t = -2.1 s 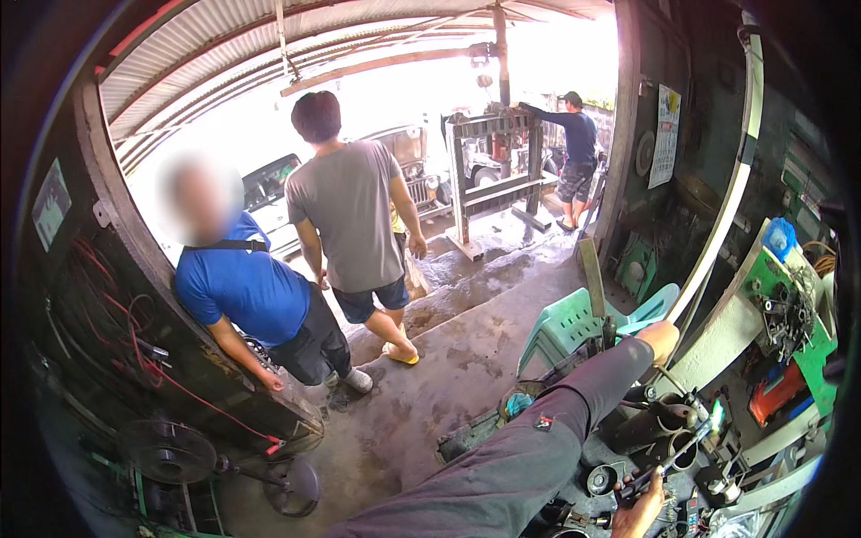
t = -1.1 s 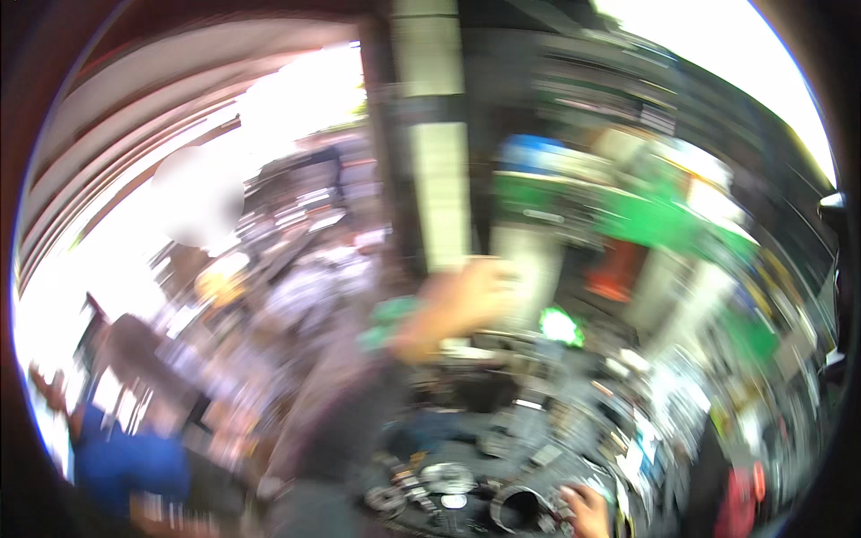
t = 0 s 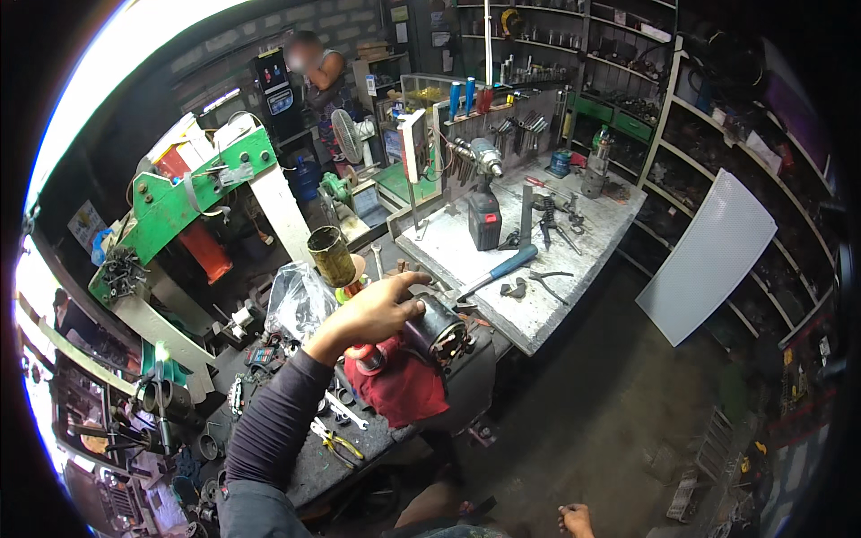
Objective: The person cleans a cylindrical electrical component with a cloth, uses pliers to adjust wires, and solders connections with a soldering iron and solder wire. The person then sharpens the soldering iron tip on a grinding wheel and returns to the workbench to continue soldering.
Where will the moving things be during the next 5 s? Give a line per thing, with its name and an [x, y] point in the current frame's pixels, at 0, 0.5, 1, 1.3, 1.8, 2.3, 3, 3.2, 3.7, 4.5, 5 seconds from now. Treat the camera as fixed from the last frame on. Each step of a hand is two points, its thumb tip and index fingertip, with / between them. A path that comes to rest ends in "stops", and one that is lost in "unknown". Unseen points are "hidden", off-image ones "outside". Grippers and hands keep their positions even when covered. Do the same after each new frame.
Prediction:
small carbon brush with copper lead: hidden hidden hidden [424, 322] [416, 347] [409, 356] hidden hidden hidden hidden hidden
left hand: [423, 309]/[424, 282] [454, 288]/[448, 272] [439, 279]/[411, 261] [444, 326]/[409, 312] [420, 350]/[414, 347] [412, 357]/[397, 361] [410, 358]/[394, 354] [460, 370]/[438, 361] [455, 375]/[447, 350] [391, 531]/[381, 527] outside
right hand: [558, 508]/[558, 510] [557, 455]/[557, 459] [463, 302]/[450, 284] [436, 313]/[417, 307] [436, 304]/[406, 300] [436, 307]/[409, 305] [432, 301]/[400, 292] [464, 262]/[442, 253] [565, 290]/[569, 280] [584, 329]/[582, 336] [573, 467]/[573, 473]

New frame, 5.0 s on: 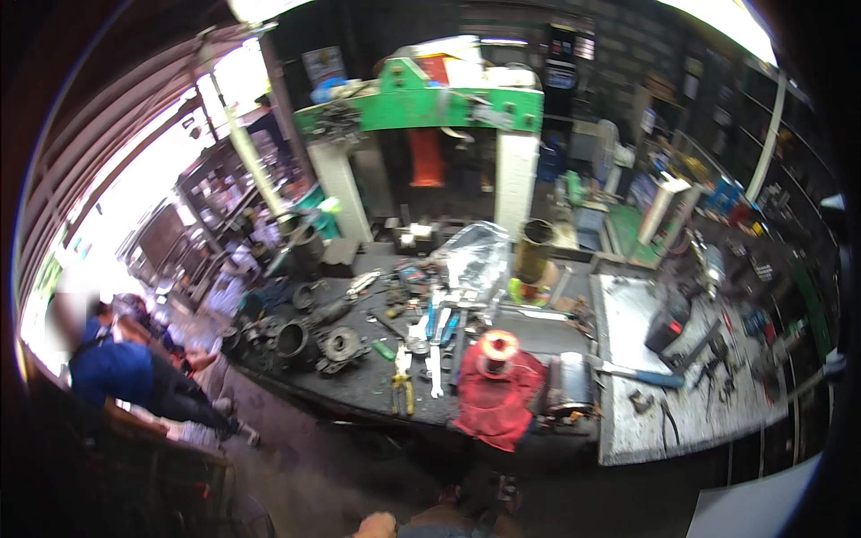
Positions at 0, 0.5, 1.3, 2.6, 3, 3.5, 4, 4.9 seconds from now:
black pliers: [669, 421] [669, 421] [669, 421] [669, 421] [665, 420] [650, 459] [577, 452] [574, 444]
gas torch: hidden [262, 220] [309, 225] hidden hidden hidden hidden hidden
left hand: [393, 531]/[387, 527] [220, 241]/[231, 239] [280, 226]/[275, 218] [262, 184]/[267, 174] [513, 444]/[511, 427] [548, 422]/[564, 408] stops
right hand: outside [530, 529]/[533, 529] [429, 499]/[435, 503] [637, 465]/[656, 460] [655, 435]/[671, 426] [630, 481]/[628, 484] [557, 469]/[532, 487] [557, 460]/[536, 479]

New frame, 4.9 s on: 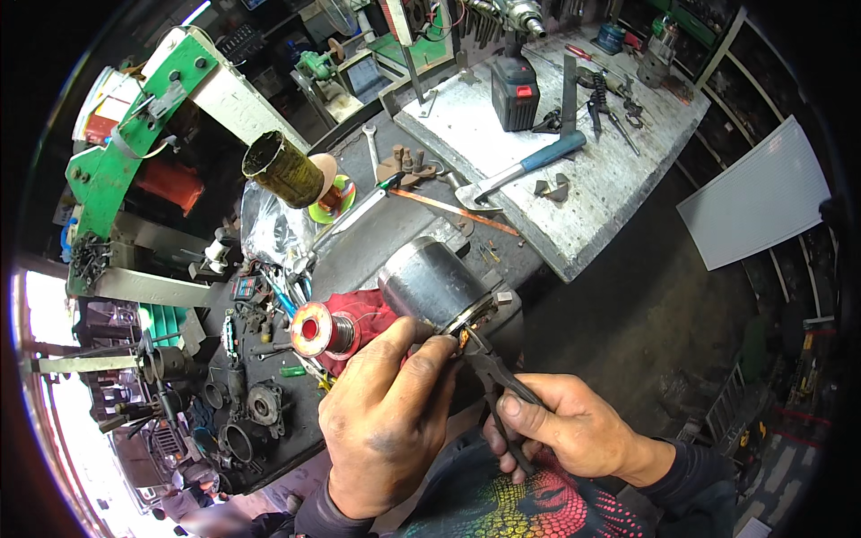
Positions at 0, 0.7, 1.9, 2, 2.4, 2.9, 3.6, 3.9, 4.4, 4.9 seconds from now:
black pliers: [498, 383] [497, 379] [626, 294] [635, 250] [584, 181] [585, 185] [585, 194] stops
folded piece of sandpaper: [552, 188] [552, 188] [552, 188] [552, 188] [552, 188] [541, 187] [566, 360] [552, 422] [503, 346] [493, 340]
small carbon brush with copper lead: [456, 344] [454, 351] [575, 448] [620, 403] [557, 238] [555, 226] [552, 206] [550, 197] stops
left hand: [447, 371]/[444, 339] [448, 373]/[443, 340] [546, 457]/[545, 439] [600, 421]/[599, 401] [560, 244]/[548, 242] [595, 260]/[574, 242] [564, 389]/[559, 368] [528, 421]/[533, 399] [407, 337]/[492, 275] [407, 340]/[486, 276]
right hand: [499, 399]/[496, 431] [485, 395]/[486, 432] [617, 310]/[624, 331] [631, 261]/[641, 271] [591, 196]/[595, 184] [535, 191]/[541, 181] [576, 375]/[584, 341] [538, 403]/[542, 380] [492, 333]/[490, 347] [499, 329]/[485, 349]

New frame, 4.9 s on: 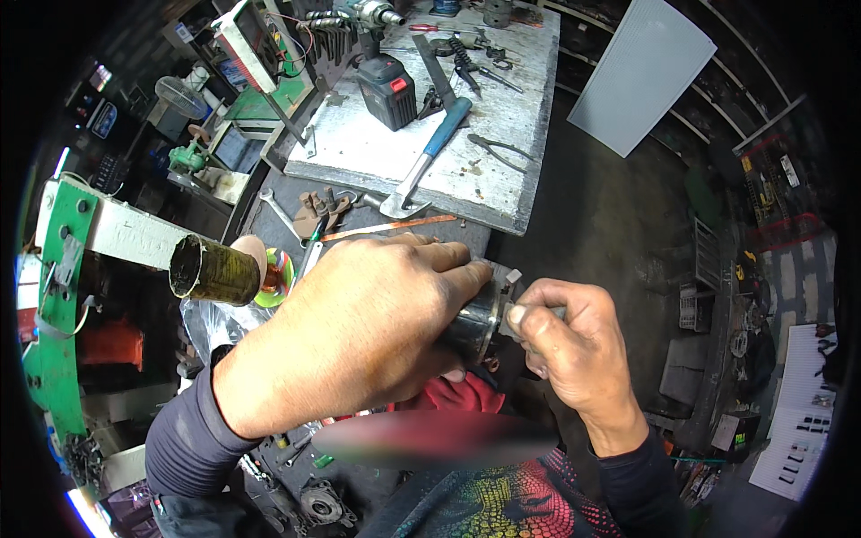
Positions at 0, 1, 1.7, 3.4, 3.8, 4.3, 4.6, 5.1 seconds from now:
folded piece of sandpaper: [525, 319] [524, 313] [526, 314] [531, 305] [529, 305] [552, 252] [503, 174] [508, 166]
left hand: [440, 367]/[479, 267] [437, 371]/[481, 268] [435, 379]/[479, 276] [440, 373]/[480, 270] [437, 371]/[480, 269] [446, 370]/[477, 268] [457, 363]/[473, 267] [444, 333]/[463, 250]
right hand: [515, 308]/[511, 332] [520, 310]/[517, 329] [521, 312]/[521, 326] [517, 318]/[523, 329] [522, 306]/[527, 319] [534, 267]/[537, 271] [493, 189]/[490, 177] [489, 175]/[479, 158]

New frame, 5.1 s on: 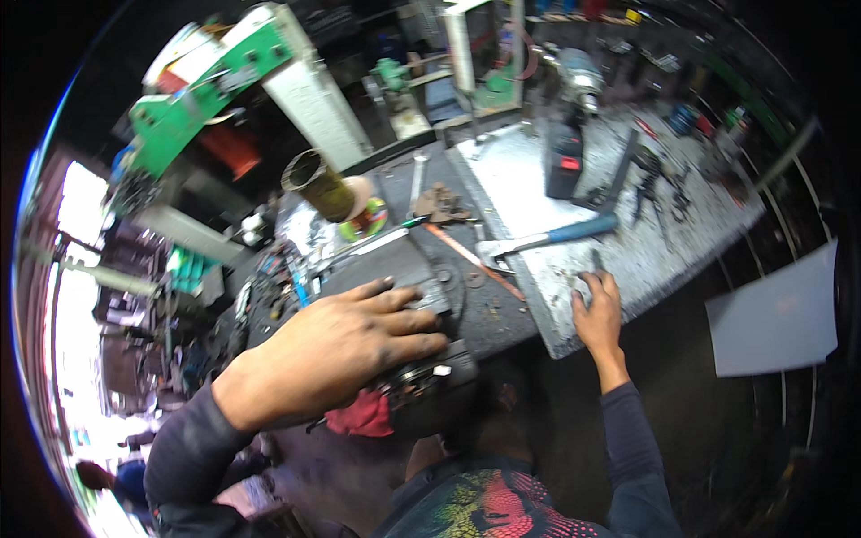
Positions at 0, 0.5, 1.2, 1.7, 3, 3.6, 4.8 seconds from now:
flat metal blade: hidden hidden hidden hidden hidden [337, 121] [478, 382]
left hand: [384, 359]/[447, 329] [240, 365]/[231, 344] [307, 383]/[306, 373] [325, 416]/[321, 411] [370, 466]/[367, 460] [328, 445]/[323, 440] [363, 428]/[344, 408]
right hand: [578, 294]/[583, 274] [570, 273]/[565, 255] [439, 223]/[452, 220] [434, 210]/[447, 209] [358, 124]/[360, 115] [355, 87]/[363, 82] [528, 368]/[529, 374]

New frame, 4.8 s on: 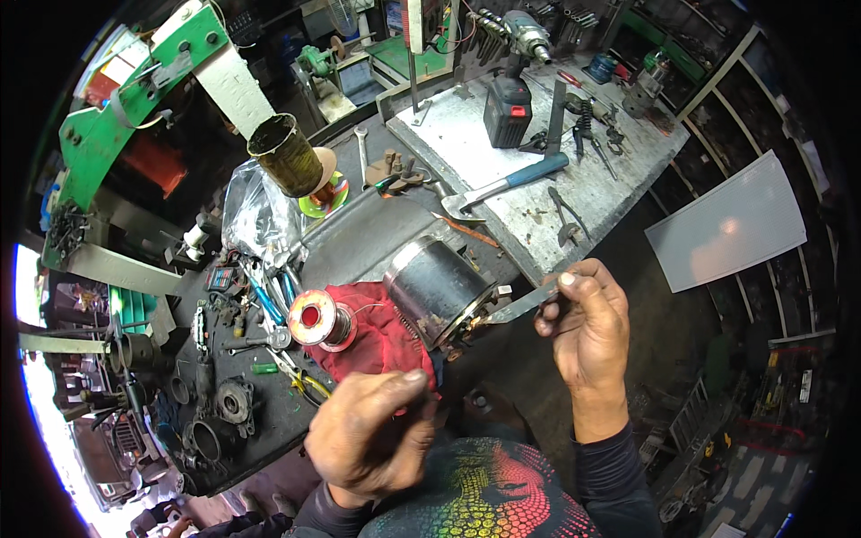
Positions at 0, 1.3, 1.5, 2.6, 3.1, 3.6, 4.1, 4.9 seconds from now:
flat metal blade: [522, 305] [528, 303] [630, 286] [646, 223] [638, 215] [604, 225] [570, 311] [559, 396]
small carbon brush with copper lead: hidden hidden hidden [530, 217] [555, 208] [594, 263] [554, 351] [536, 407]
left hand: [428, 394]/[412, 371] [460, 421]/[453, 394] [548, 426]/[556, 403] [531, 223]/[527, 211] [563, 211]/[553, 207] [599, 270]/[576, 255] [558, 366]/[547, 358] [532, 415]/[532, 402]
right hand: [569, 274]/[569, 281] [587, 278]/[588, 284] [660, 267]/[654, 263] [653, 239]/[646, 234] [634, 221]/[627, 219] [600, 247]/[596, 248] [565, 344]/[557, 338] [579, 383]/[576, 378]

